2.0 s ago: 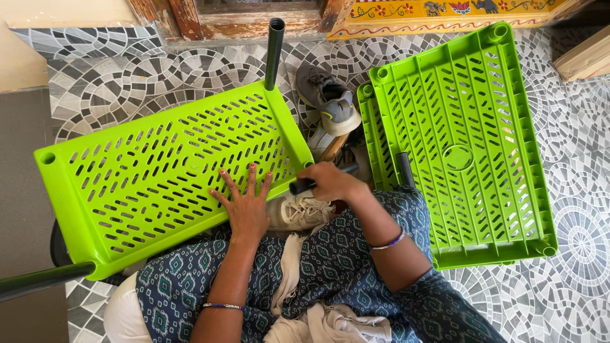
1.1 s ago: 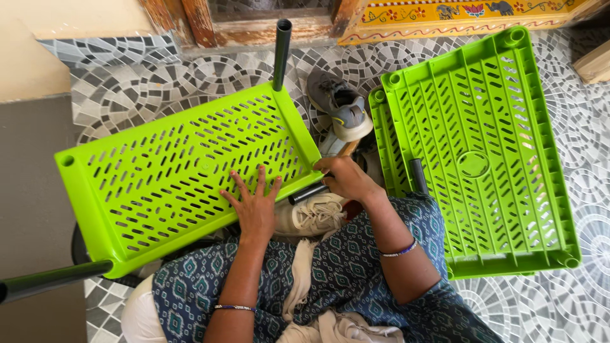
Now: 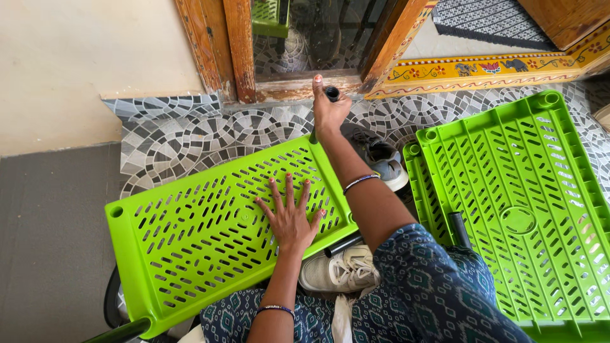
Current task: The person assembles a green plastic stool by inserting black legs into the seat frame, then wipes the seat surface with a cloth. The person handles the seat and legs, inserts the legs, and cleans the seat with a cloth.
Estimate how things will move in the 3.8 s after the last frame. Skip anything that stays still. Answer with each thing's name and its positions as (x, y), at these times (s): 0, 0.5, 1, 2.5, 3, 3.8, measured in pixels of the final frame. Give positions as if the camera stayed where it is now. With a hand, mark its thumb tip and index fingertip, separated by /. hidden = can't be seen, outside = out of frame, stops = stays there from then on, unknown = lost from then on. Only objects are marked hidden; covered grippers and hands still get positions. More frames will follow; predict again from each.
long black tube: (325, 112) (330, 114) (333, 108) (333, 110) (329, 113) (337, 124)
right hand: (316, 75)/(319, 99) (324, 103)/(335, 105) (327, 75)/(325, 95) (335, 96)/(339, 103) (317, 91)/(323, 103) (332, 104)/(341, 116)

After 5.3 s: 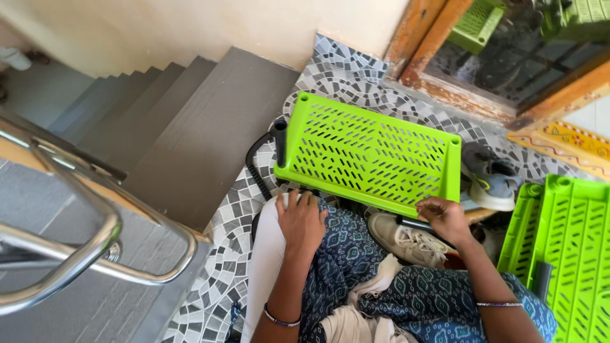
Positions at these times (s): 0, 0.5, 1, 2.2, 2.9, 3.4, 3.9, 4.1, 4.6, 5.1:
long black tube: (280, 143) (280, 143) (277, 145) (285, 149) (287, 147) (291, 146) (290, 145) (287, 140) (291, 146) (292, 138)
left hand: (320, 210)/(313, 201) (268, 168)/(256, 162) (289, 172)/(281, 152) (281, 172)/(285, 157) (287, 179)/(286, 162) (290, 171)/(285, 163) (288, 177)/(287, 162) stops
right hand: (421, 211)/(419, 206) (326, 180)/(327, 164) (258, 129)/(270, 133) (269, 142)/(274, 146) (280, 155)/(289, 156) (278, 131)/(277, 145) (277, 148)/(288, 156) (277, 146)/(286, 149) (279, 132)/(280, 143) (296, 133)/(299, 144)

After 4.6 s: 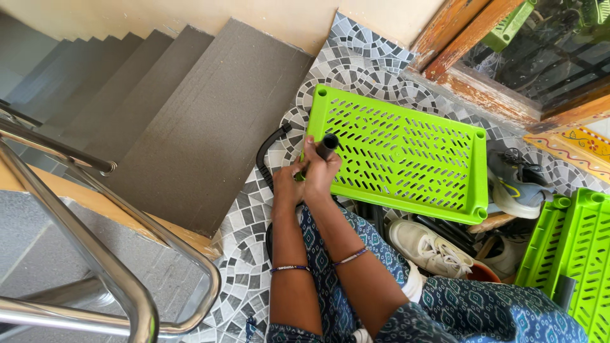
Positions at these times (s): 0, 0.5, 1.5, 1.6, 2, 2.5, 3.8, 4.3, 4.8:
green perforated plastic shelf: (396, 153) (395, 156) (391, 154) (391, 154) (404, 155) (411, 152) (388, 195) (380, 190) (383, 187)
long black tube: (319, 154) (324, 147) (445, 236) (450, 236) (454, 231) hidden hidden hidden hidden
left hand: (309, 181)/(306, 160) (304, 183)/(304, 163) (359, 203)/(370, 175) (353, 200)/(368, 172) (368, 185)/(371, 173) (388, 184)/(393, 172) (445, 206)/(463, 150) (437, 197)/(456, 169) (436, 197)/(454, 172)
right hand: (307, 139)/(307, 151) (331, 144)/(330, 154) (462, 258)/(455, 233) (467, 257)/(459, 234) (453, 242)/(461, 220) (444, 200)/(450, 184) (449, 189)/(461, 161) (542, 232)/(511, 235) (544, 214)/(534, 217)

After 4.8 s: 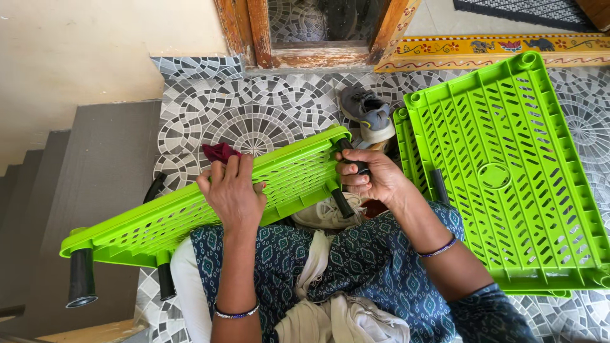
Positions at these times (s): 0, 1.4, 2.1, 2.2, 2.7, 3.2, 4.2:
green perforated plastic shelf: (217, 200) (209, 205) (211, 202) (210, 204) (209, 199) (209, 201) (183, 206)
short black plastic foot: (354, 158) (346, 159) (342, 147) (348, 151) (352, 174) hidden hidden
short black plastic foot: (342, 203) (342, 203) (342, 203) (342, 203) (342, 203) (342, 203) (322, 202)
left hand: (259, 186)/(250, 161) (257, 183)/(245, 158) (253, 183)/(240, 160) (252, 183)/(239, 159) (248, 180)/(236, 155) (243, 179)/(231, 160) (212, 175)/(196, 157)
right hand: (348, 152)/(344, 158) (336, 151)/(331, 162) (354, 156)/(356, 149) (358, 156)/(357, 146) (352, 190)/(356, 170) (344, 183)/(344, 173) (309, 193)/(310, 200)

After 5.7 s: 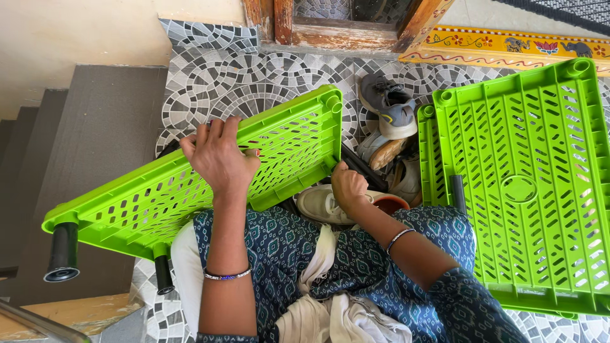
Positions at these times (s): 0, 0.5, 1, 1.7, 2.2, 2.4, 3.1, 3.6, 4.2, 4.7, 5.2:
green perforated plastic shelf: (208, 181) (189, 181) (189, 186) (189, 184) (186, 189) (188, 188) (227, 172) (253, 178) (262, 188) (272, 167) (271, 162)
short black plastic foot: (343, 176) (334, 182) (332, 177) (330, 170) (339, 161) (353, 157) hidden hidden hidden hidden hidden
short black plastic foot: (63, 252) (63, 252) (63, 252) (63, 252) (63, 252) (63, 252) (63, 252) (63, 252) (84, 229) (127, 202) (138, 221)
left hand: (252, 151)/(238, 124) (224, 154)/(205, 133) (224, 156)/(207, 135) (226, 155)/(212, 135) (223, 154)/(210, 137) (224, 153)/(211, 136) (266, 147)/(260, 120) (287, 177)/(282, 146) (123, 214)/(94, 210) (169, 185)/(168, 195) (156, 200)/(169, 193)
right hand: (342, 178)/(347, 173) (322, 172)/(322, 179) (322, 182)/(327, 184) (335, 173)/(337, 166) (330, 168)/(337, 160) (350, 166)/(354, 151) (303, 180)/(302, 168) (124, 211)/(103, 177) (130, 200)/(127, 177) (147, 176)/(146, 152) (151, 145)/(154, 124)

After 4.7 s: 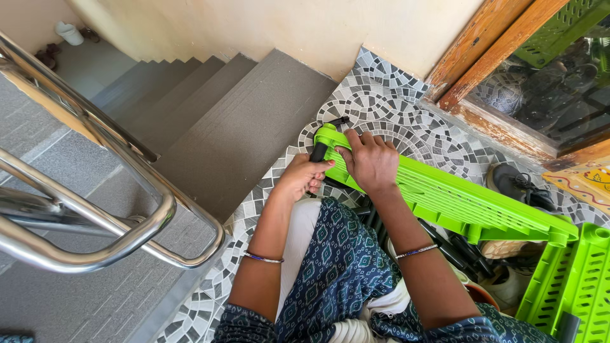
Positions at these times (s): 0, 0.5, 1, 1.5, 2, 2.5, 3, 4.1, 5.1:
green perforated plastic shelf: (440, 195) (438, 192) (424, 180) (442, 158) (461, 175) (495, 198) (515, 193) (532, 201) (535, 206)
short black plastic foot: (316, 156) (326, 172) (385, 210) (389, 211) hidden hidden hidden hidden hidden
short black plastic foot: (290, 221) (290, 221) (290, 221) (290, 221) (346, 149) (352, 170) (356, 175) (361, 176) (364, 174)
left hand: (331, 163)/(324, 170) (324, 168)/(333, 169) (379, 218)/(378, 215) (385, 226)/(382, 214) (354, 172)/(345, 152) (360, 176)/(341, 177) (356, 162)/(352, 179) (360, 160)/(361, 177) (363, 166)/(360, 181)
right hand: (339, 147)/(351, 132) (353, 130)/(367, 117) (350, 131)/(353, 110) (400, 112)/(409, 85) (408, 123)/(417, 99) (432, 140)/(442, 121) (466, 140)/(480, 120) (463, 147)/(479, 124) (464, 148)/(480, 126)

